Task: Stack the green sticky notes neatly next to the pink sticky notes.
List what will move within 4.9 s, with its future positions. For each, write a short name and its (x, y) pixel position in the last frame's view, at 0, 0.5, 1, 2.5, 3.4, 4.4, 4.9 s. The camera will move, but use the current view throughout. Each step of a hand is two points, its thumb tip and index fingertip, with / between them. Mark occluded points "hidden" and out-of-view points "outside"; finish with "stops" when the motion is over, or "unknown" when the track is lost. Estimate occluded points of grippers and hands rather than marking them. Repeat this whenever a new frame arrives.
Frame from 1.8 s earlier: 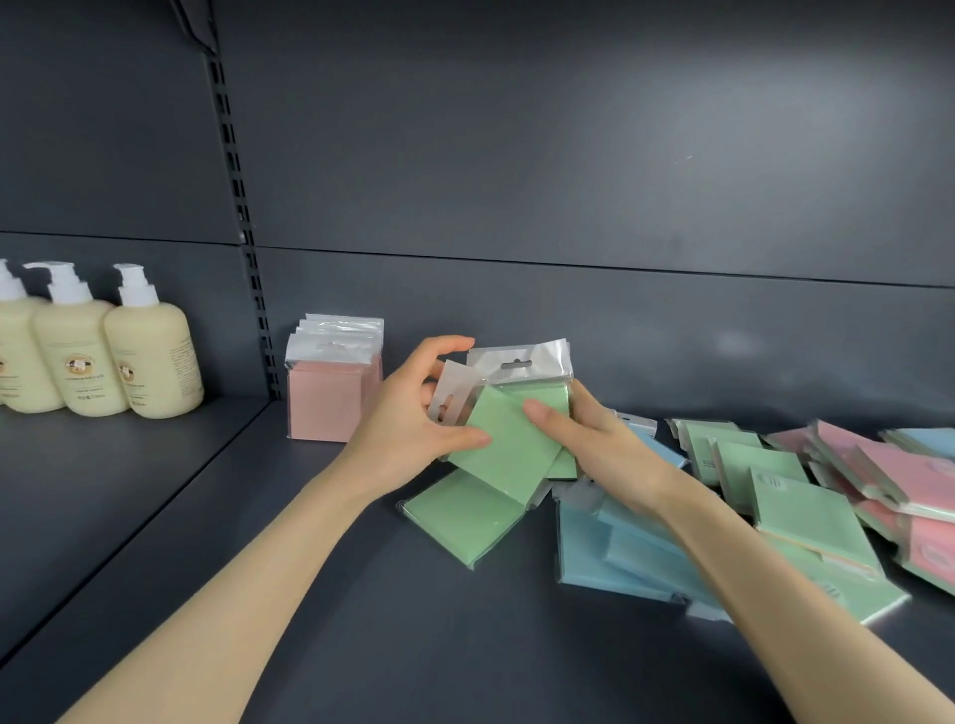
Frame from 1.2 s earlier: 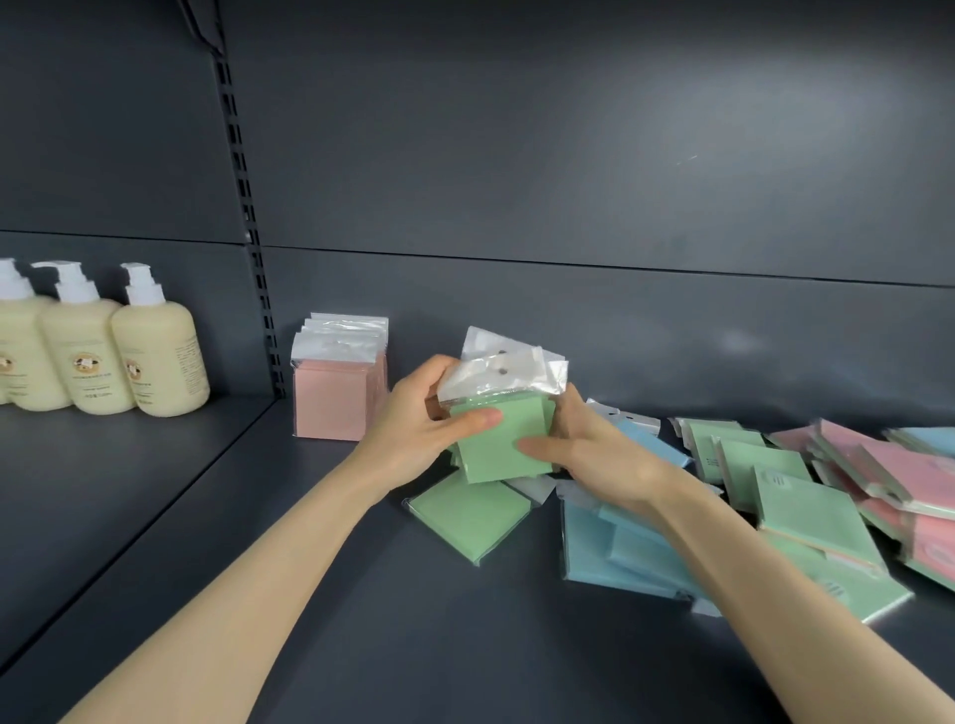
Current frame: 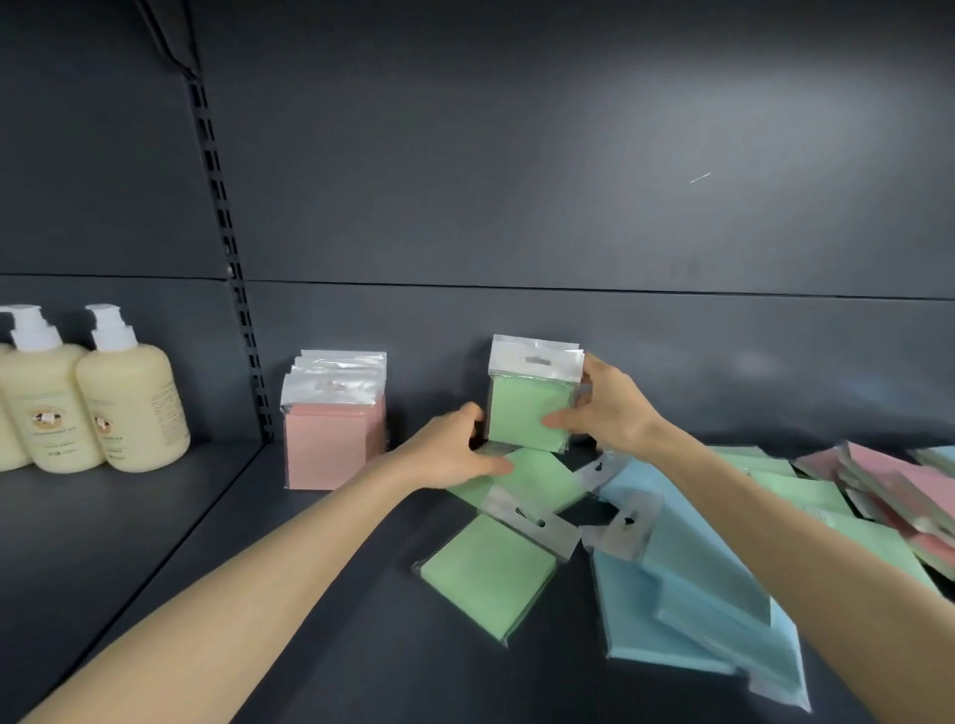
bunch of green sticky note packs: (533, 396) (520, 408) (485, 410) (453, 413) (448, 421) stops
green sticky note pack with hang tab: (525, 481) (504, 507) (482, 515) (475, 515) (479, 506) (492, 486) (524, 435)
green sticky note pack with hang tab: (497, 567) (497, 567) (497, 567) (497, 567) (497, 567) (443, 679) (378, 561)
left hand: (516, 460)/(487, 417) (496, 501)/(483, 457) (499, 507)/(478, 470) (435, 434)/(424, 419) (481, 525)/(453, 473) (464, 641)/(426, 575) (391, 528)/(400, 487)
right hand: (543, 420)/(546, 367) (533, 431)/(524, 382) (495, 430)/(514, 390) (482, 438)/(493, 403) (482, 522)/(498, 485) (497, 498)/(518, 433) (528, 447)/(532, 401)

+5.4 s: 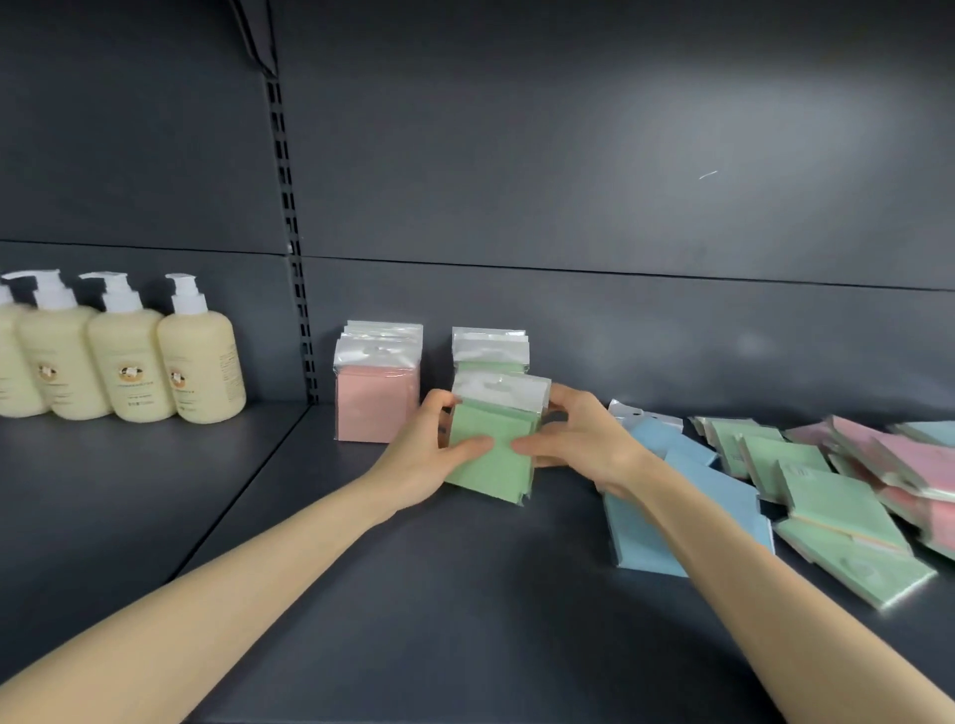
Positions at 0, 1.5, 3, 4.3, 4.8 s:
green sticky note pack with hang tab: (492, 442) (488, 393) stops
left hand: (491, 433)/(473, 399) (462, 417)/(459, 370) (430, 402)/(427, 367) (384, 394)/(407, 354) (393, 382)/(406, 336)
right hand: (510, 444)/(499, 400) (509, 424)/(512, 385) (500, 395)/(513, 341) (488, 399)/(472, 347) (481, 393)/(479, 338)

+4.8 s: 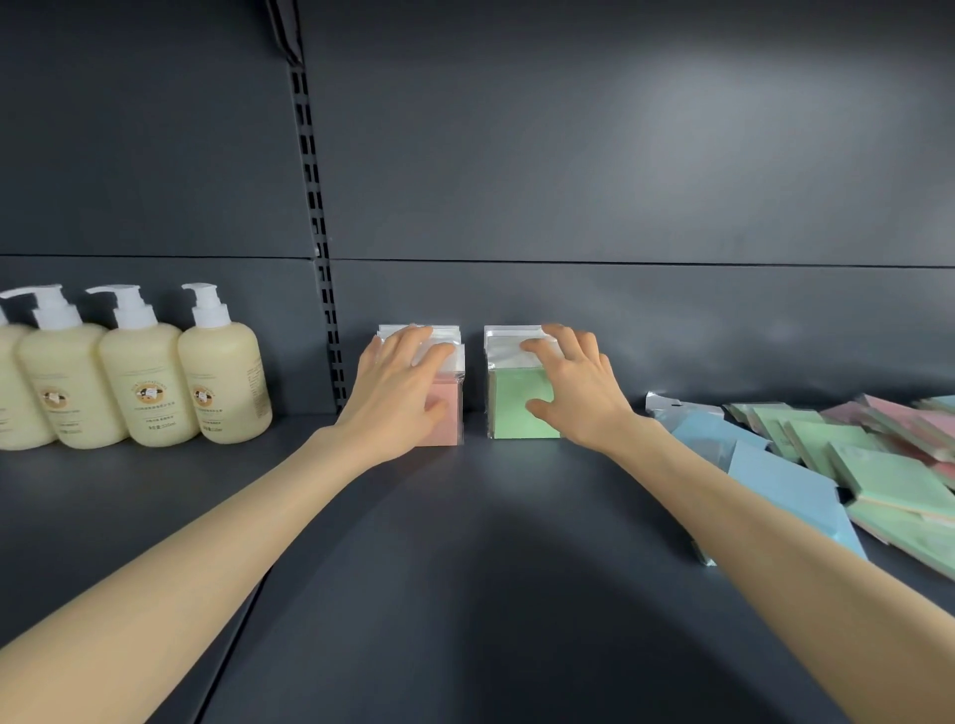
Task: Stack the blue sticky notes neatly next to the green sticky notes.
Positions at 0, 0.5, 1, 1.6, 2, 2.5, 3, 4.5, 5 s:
blue sticky note pack with hang tab: (716, 437) (728, 436) (740, 434) (765, 413) (779, 420) (779, 408) (776, 386) (647, 387) (637, 387)
blue sticky note pack with hang tab: (786, 493) (786, 493) (786, 493) (786, 493) (806, 519) (744, 502) (707, 398) (650, 382) hidden
left hand: (441, 388)/(449, 339) (548, 379)/(553, 331) (763, 448)/(713, 444) (782, 432)/(747, 415) (823, 515)/(734, 492) (733, 486)/(716, 451) (700, 393)/(685, 382) (626, 398)/(613, 394) (623, 402)/(611, 384)
right hand: (531, 394)/(523, 337) (638, 367)/(638, 325) (760, 438)/(750, 418) (798, 424)/(782, 408) (811, 409)/(805, 392) (814, 396)/(813, 387) (815, 378)/(809, 374) (675, 396)/(680, 375) (696, 428)/(703, 425)

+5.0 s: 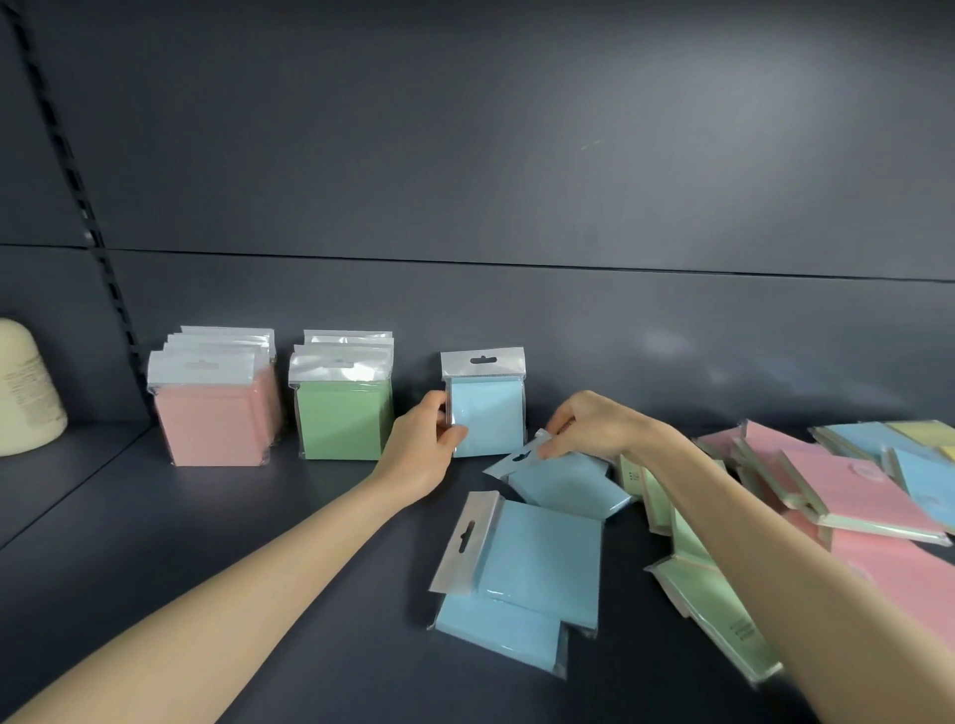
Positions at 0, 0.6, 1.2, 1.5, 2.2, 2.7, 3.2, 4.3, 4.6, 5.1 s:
blue sticky note pack with hang tab: (486, 403) (484, 399) (482, 461) (475, 463) hidden hidden hidden hidden hidden hidden
blue sticky note pack with hang tab: (564, 482) (555, 446) (529, 434) (514, 434) (491, 451) (502, 442) (489, 423) (471, 406) (480, 409) (480, 409)
blue sticky note pack with hang tab: (527, 558) (527, 558) (527, 558) (527, 558) (527, 558) (527, 558) (527, 558) (527, 558) (527, 558) (554, 572)
left hand: (460, 421)/(456, 399) (463, 415)/(460, 384) (512, 456)/(497, 415) (495, 445)/(488, 414) (482, 453)/(451, 421) (484, 447)/(441, 363) (462, 436)/(464, 398) (454, 424)/(441, 394) (465, 435)/(455, 411) (520, 615)/(450, 619)
right hand: (539, 454)/(558, 448) (541, 389)/(546, 388) (517, 371)/(513, 373) (517, 426)/(530, 397) (497, 442)/(506, 413) (514, 446)/(526, 372) (508, 442)/(512, 400) (502, 420)/(519, 383) (526, 441)/(533, 413) (542, 577)/(565, 559)

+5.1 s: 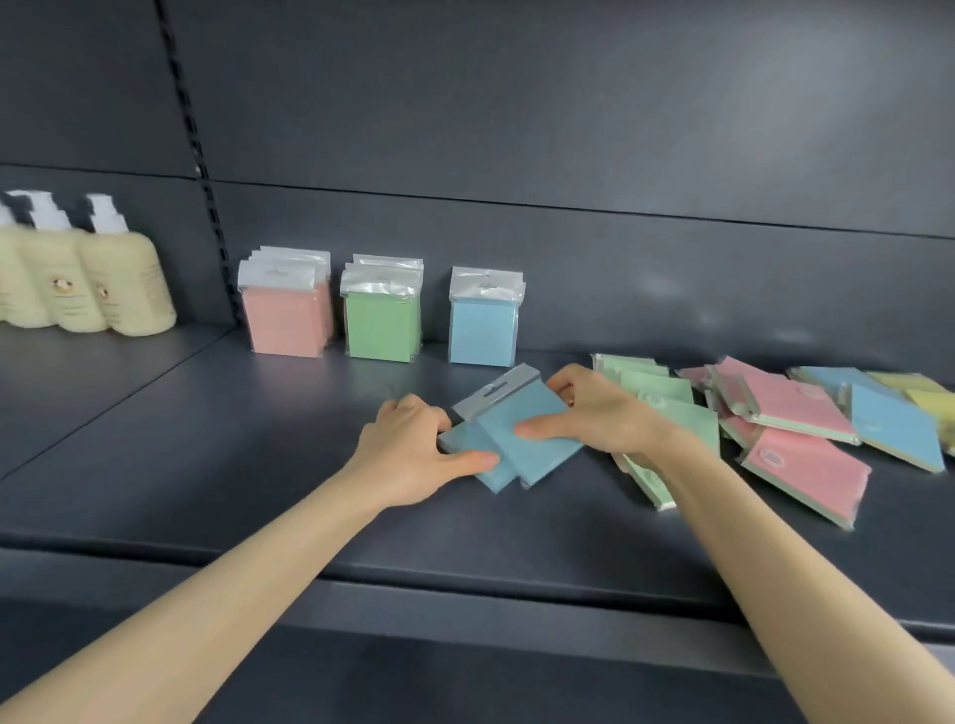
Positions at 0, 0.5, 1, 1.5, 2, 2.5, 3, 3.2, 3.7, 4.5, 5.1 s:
blue sticky note pack with hang tab: (524, 425) (532, 373) (509, 335) (484, 342) (483, 334) stops
blue sticky note pack with hang tab: (477, 452) (446, 367) (454, 331) (478, 335) hidden hidden hidden hidden hidden hidden hidden
left hand: (496, 453)/(447, 457) (444, 399)/(428, 361) (455, 332)/(462, 335) (456, 355)/(450, 333) (460, 352)/(451, 308) (459, 350)/(461, 307) (455, 347)/(453, 315) (456, 349)/(452, 315) (449, 333)/(441, 311) (447, 337)/(455, 286) (450, 325)/(455, 282)
right hand: (515, 430)/(534, 418) (532, 366)/(540, 348) (513, 319)/(516, 313) (490, 337)/(508, 311) (500, 348)/(506, 307) (496, 356)/(509, 315) (493, 352)/(508, 317) (493, 353)/(508, 319) (500, 326)/(511, 268) (492, 330)/(498, 284) (501, 326)/(509, 272)

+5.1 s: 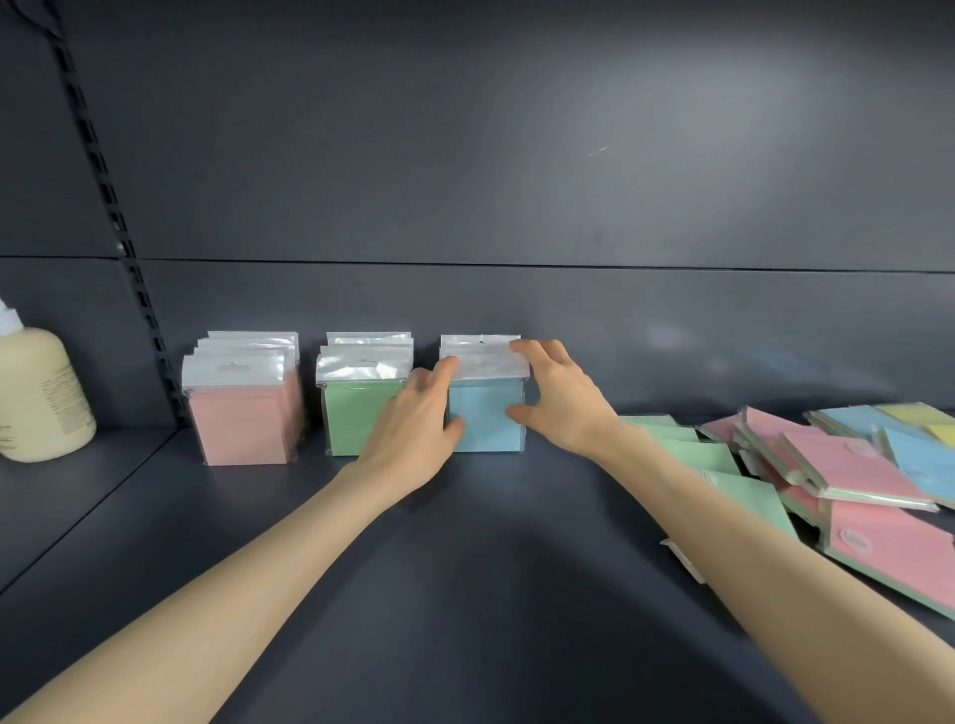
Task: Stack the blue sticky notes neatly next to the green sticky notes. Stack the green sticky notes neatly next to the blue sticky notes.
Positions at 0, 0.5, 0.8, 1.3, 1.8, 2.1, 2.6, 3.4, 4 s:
pale green sticky note pad: (746, 505) (746, 505) (746, 505) (770, 520) (800, 480) (831, 478) (839, 470) (807, 490) (729, 416)
pale green sticky note pad: hidden (726, 572) (726, 572) (726, 572) (726, 572) (721, 563) (694, 516) (725, 482) (701, 418)
left hand: (456, 410)/(456, 358) (471, 393)/(467, 343) (589, 436)/(576, 379) (747, 507)/(694, 543) (764, 499)/(735, 477) (783, 581)/(680, 507) (716, 528)/(686, 456) (742, 493)/(748, 450) (697, 448)/(681, 410)
right hand: (513, 403)/(513, 340) (549, 386)/(555, 338) (661, 427)/(662, 377) (767, 526)/(742, 470) (795, 504)/(786, 414) (821, 470)/(830, 446) (851, 443)/(848, 419) (792, 493)/(757, 448) (729, 422)/(745, 396)

